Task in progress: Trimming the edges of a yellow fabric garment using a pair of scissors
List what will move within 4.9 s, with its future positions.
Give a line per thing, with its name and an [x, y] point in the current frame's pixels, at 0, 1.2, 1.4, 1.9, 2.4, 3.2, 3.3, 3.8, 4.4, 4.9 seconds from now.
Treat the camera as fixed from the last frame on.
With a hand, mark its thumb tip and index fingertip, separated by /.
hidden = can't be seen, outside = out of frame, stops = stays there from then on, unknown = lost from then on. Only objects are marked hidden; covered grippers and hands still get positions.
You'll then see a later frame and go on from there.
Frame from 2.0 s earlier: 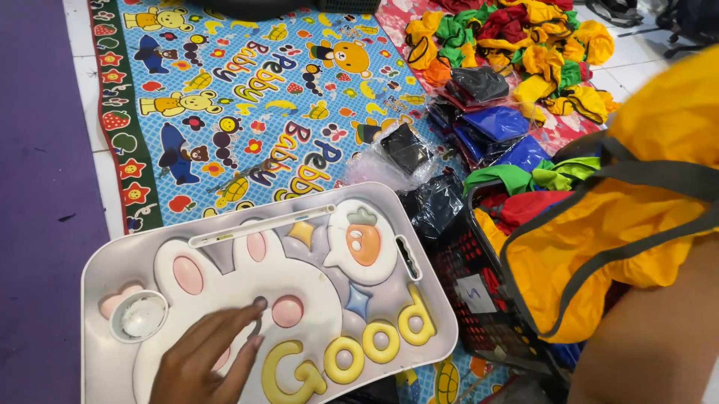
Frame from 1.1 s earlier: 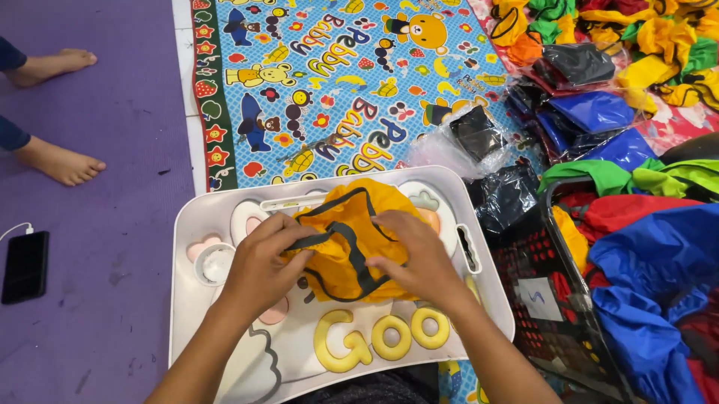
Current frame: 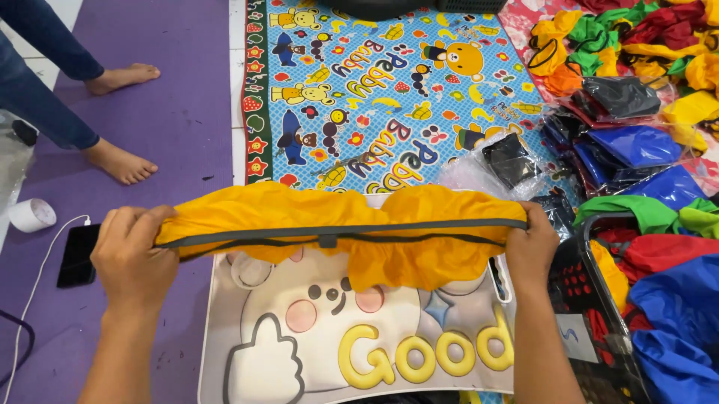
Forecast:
yellow fabric garment with dark trim: [348, 230] [330, 242] [341, 239] [364, 273] [367, 270] [355, 278] [354, 279] [368, 292] stops
left hand: [167, 225]/[168, 209] [140, 232]/[140, 216] [130, 228]/[125, 211] [242, 262]/[248, 211] [358, 280]/[366, 279] [369, 279]/[373, 281] [367, 279]/[371, 282] [372, 289]/[376, 283] [379, 290]/[380, 279] [383, 286]/[384, 277]
right hand: [521, 234]/[513, 207] [482, 228]/[483, 228] [538, 241]/[536, 243] [465, 248]/[469, 242] [437, 274]/[443, 268] [414, 285]/[414, 274] [412, 286]/[413, 276] [399, 292]/[403, 279] [391, 289]/[390, 281] [390, 281]/[393, 275]

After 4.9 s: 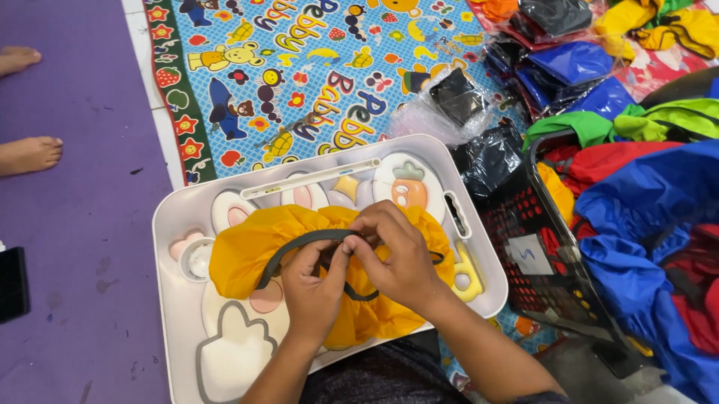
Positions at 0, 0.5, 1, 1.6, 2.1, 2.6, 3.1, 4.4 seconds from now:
yellow fabric garment with dark trim: [331, 256] [346, 264] [340, 259] [341, 256] [338, 255] [328, 262] [323, 266] [326, 269]
pink-handled scissors: hidden hidden hidden hidden hidden [544, 224] [410, 266] [399, 270]
left hand: [350, 248]/[350, 239] [293, 230]/[293, 227] [292, 234]/[294, 227] [316, 233]/[317, 225] [336, 236]/[332, 221] [329, 235]/[328, 225] [320, 242]/[318, 232] [322, 250]/[318, 239]
right hand: [355, 241]/[358, 235] [579, 255]/[557, 260] [491, 291]/[488, 284] [450, 321]/[448, 313] [498, 328]/[492, 320] [532, 262]/[538, 246] [422, 319]/[431, 283] [415, 316]/[421, 294]

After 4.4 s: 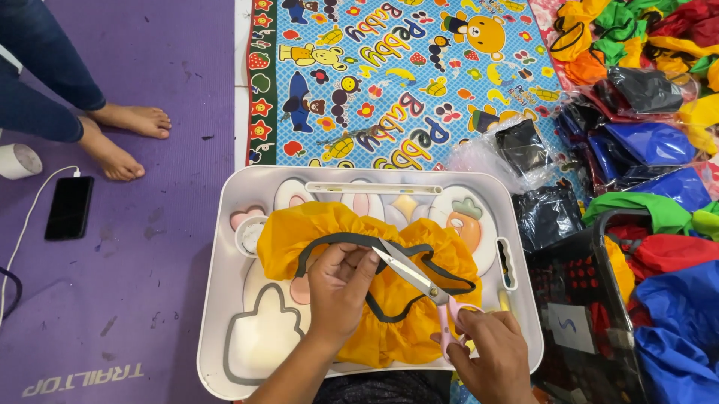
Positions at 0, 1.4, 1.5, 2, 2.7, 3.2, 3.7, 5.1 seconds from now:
pink-handled scissors: [436, 294] [474, 285] [478, 282] [455, 285] [458, 297] [459, 291] [454, 292] [450, 321]
left hand: [376, 259]/[374, 248] [378, 246]/[377, 238] [378, 242]/[378, 235] [380, 245]/[378, 237] [378, 247]/[371, 232] [380, 247]/[373, 239] [377, 247]/[368, 232] [371, 242]/[352, 218]
right hand: [443, 343]/[455, 323] [487, 325]/[503, 302] [493, 324]/[507, 300] [474, 333]/[478, 311] [476, 356]/[484, 317] [479, 343]/[488, 321] [470, 341]/[478, 319] [471, 395]/[460, 354]

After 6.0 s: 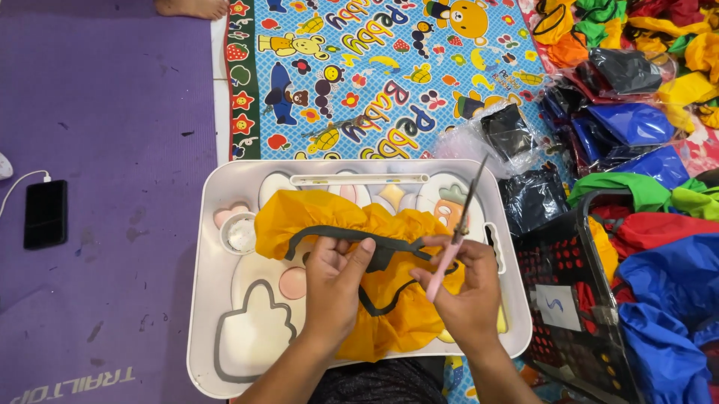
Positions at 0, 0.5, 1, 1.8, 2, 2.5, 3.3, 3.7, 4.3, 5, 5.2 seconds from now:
yellow fabric garment with dark trim: [365, 267] [366, 277] [371, 281] [373, 283] [375, 284] [383, 286] [369, 235] [369, 231] [379, 231] [370, 236] [371, 238]
pink-handled scissors: [458, 236] [427, 202] [436, 195] [433, 185] [431, 184] [420, 173] [441, 275] [419, 288] [440, 247] [432, 276] [438, 268]
left hand: [370, 246]/[366, 230] [377, 260]/[370, 229] [367, 224]/[375, 229] [388, 243]/[392, 261] [403, 254]/[393, 251] [380, 243]/[393, 246] [362, 226]/[362, 202] [360, 216]/[362, 203] [379, 233]/[373, 211] [368, 237]/[361, 209] [367, 238]/[361, 208]
right hand: [414, 280]/[448, 250] [413, 261]/[426, 231] [410, 252]/[424, 226] [413, 243]/[425, 217] [410, 243]/[423, 217] [402, 221]/[420, 201] [449, 323]/[461, 300] [431, 330]/[447, 308] [403, 272]/[429, 257] [443, 315]/[454, 294] [455, 311]/[461, 288]

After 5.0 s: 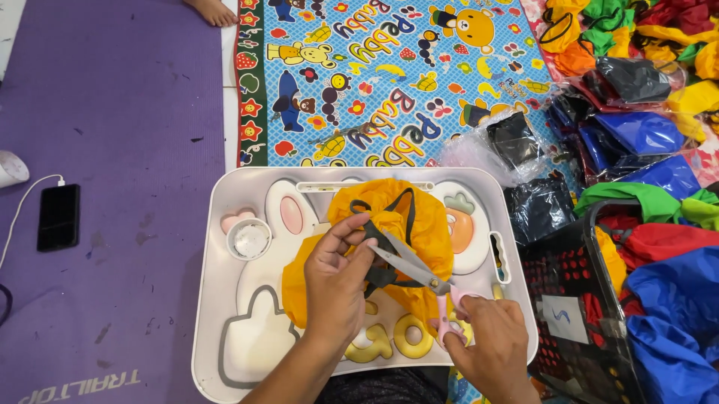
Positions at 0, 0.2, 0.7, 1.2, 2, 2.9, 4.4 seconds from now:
pink-handled scissors: [437, 285] [443, 277] [450, 270] [445, 269] [446, 269] [442, 265] [449, 271]
right hand: [448, 325]/[459, 303] [460, 321]/[466, 298] [474, 303]/[476, 290] [470, 306]/[471, 291] [453, 310]/[470, 290] [462, 306]/[466, 284] [453, 316]/[475, 297]

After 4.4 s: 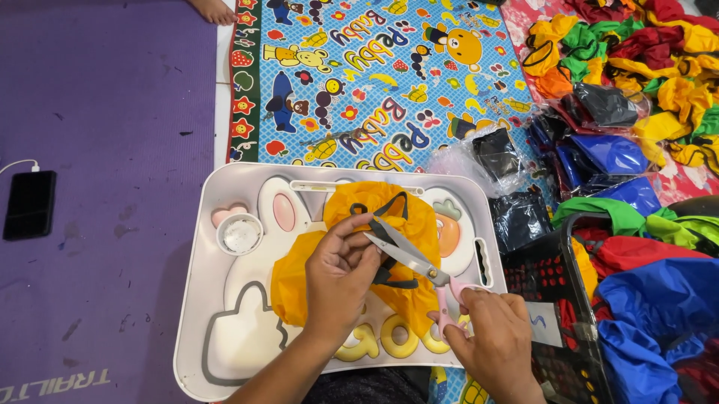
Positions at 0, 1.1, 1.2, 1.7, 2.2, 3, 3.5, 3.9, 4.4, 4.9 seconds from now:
pink-handled scissors: [436, 276] [437, 270] [438, 270] [462, 275] [443, 277] [442, 265] [452, 282] [446, 274] [451, 269] [455, 279]
left hand: [380, 254]/[372, 218] [380, 253]/[368, 216] [381, 252]/[367, 213] [380, 238]/[366, 208] [377, 238]/[363, 211] [379, 242]/[366, 212] [378, 237]/[374, 207] [378, 240]/[374, 207] [381, 246]/[376, 210] [385, 252]/[375, 213]
right hand: [439, 319]/[460, 301] [451, 309]/[466, 290] [453, 307]/[463, 297] [452, 318]/[477, 295] [447, 317]/[463, 294] [452, 300]/[464, 286] [449, 320]/[471, 296] [450, 314]/[469, 293] [471, 304]/[477, 289] [461, 320]/[478, 297]

